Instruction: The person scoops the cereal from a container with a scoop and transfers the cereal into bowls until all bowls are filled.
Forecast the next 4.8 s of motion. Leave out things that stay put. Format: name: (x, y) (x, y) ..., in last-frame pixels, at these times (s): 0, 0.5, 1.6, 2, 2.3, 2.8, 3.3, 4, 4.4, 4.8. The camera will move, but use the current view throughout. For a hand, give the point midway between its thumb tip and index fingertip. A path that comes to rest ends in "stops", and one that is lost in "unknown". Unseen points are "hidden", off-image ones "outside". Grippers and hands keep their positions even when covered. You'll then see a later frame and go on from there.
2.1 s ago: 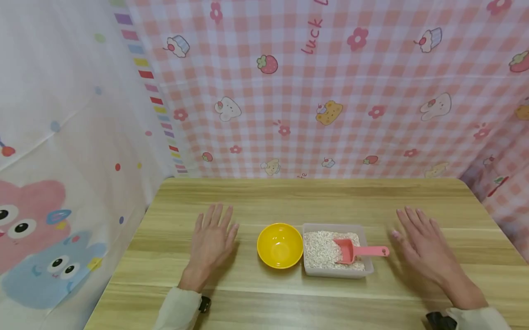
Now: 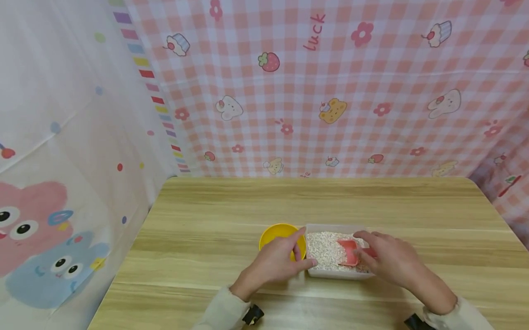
pink plastic scoop: (354, 253) (354, 252) (352, 252) (351, 250) (351, 249) (350, 248) (349, 247) (348, 246) stops
left hand: (308, 240) (311, 244) (311, 244) (311, 244) (311, 244) (310, 243) (286, 231) (270, 234) (275, 238) (277, 240)

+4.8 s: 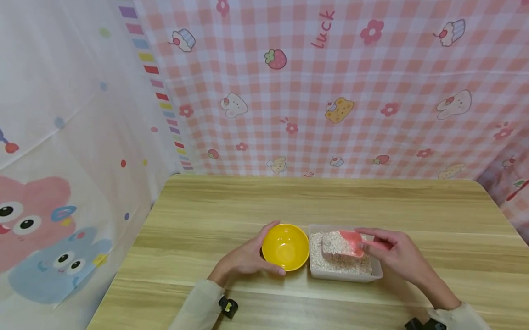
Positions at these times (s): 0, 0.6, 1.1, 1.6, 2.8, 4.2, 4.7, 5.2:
pink plastic scoop: (352, 244) (343, 235) (325, 230) (314, 230) (308, 231) (306, 236) (299, 239) (310, 235)
right hand: (352, 236) (343, 227) (325, 222) (312, 223) (305, 222) (299, 228) (296, 232) (307, 228)

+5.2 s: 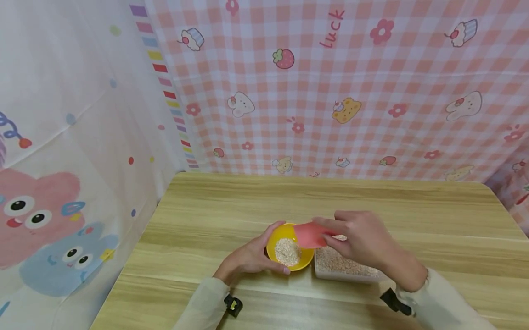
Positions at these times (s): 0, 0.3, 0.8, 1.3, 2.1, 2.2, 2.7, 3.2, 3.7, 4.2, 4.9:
pink plastic scoop: (316, 236) (334, 233) (346, 249) (356, 256) (376, 254) (377, 254) (374, 259) (367, 260) (362, 260) (359, 260) (352, 259)
left hand: (285, 240) (285, 240) (285, 240) (285, 240) (300, 234) (305, 237) (317, 242) stops
right hand: (313, 228) (329, 225) (344, 240) (355, 249) (372, 245) (371, 244) (366, 249) (361, 251) (357, 251) (353, 250) (343, 250)

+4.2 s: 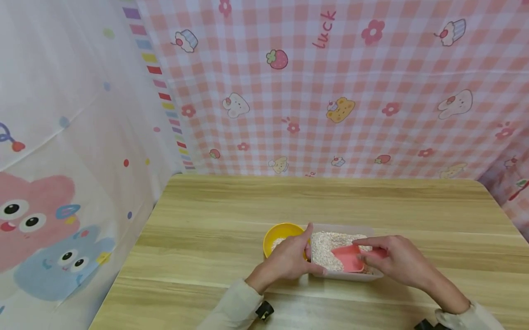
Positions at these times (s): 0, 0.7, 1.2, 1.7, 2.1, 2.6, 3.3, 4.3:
pink plastic scoop: (355, 258) (348, 257) (348, 257) (348, 257) (349, 257) (351, 257) (350, 253) (347, 250)

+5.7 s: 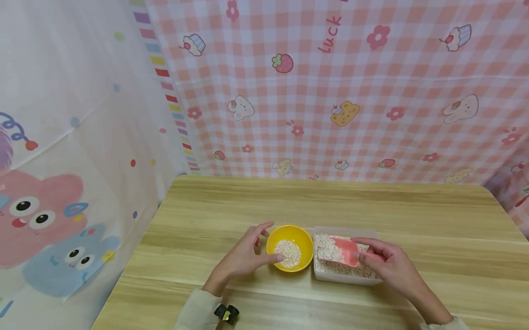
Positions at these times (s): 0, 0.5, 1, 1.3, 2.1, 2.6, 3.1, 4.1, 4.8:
pink plastic scoop: (348, 252) (348, 252) (348, 252) (348, 252) (348, 251) (349, 251) (353, 244) (347, 232) (334, 228)
left hand: (277, 235) (277, 239) (281, 241) (284, 241) (285, 243) unknown

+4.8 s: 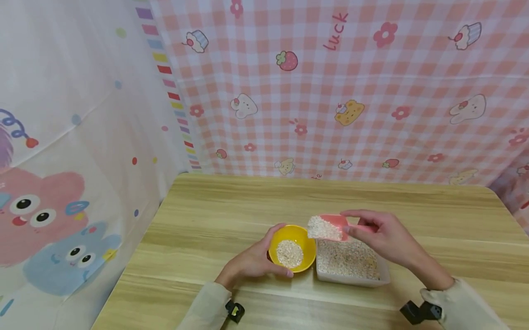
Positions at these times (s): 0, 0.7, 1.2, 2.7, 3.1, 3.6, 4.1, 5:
pink plastic scoop: (337, 228) (330, 230) (327, 232) (322, 234) (320, 235) (313, 237) (332, 232) (370, 244)
right hand: (338, 222) (328, 223) (323, 225) (316, 227) (314, 229) (311, 233) (331, 230) (366, 238)

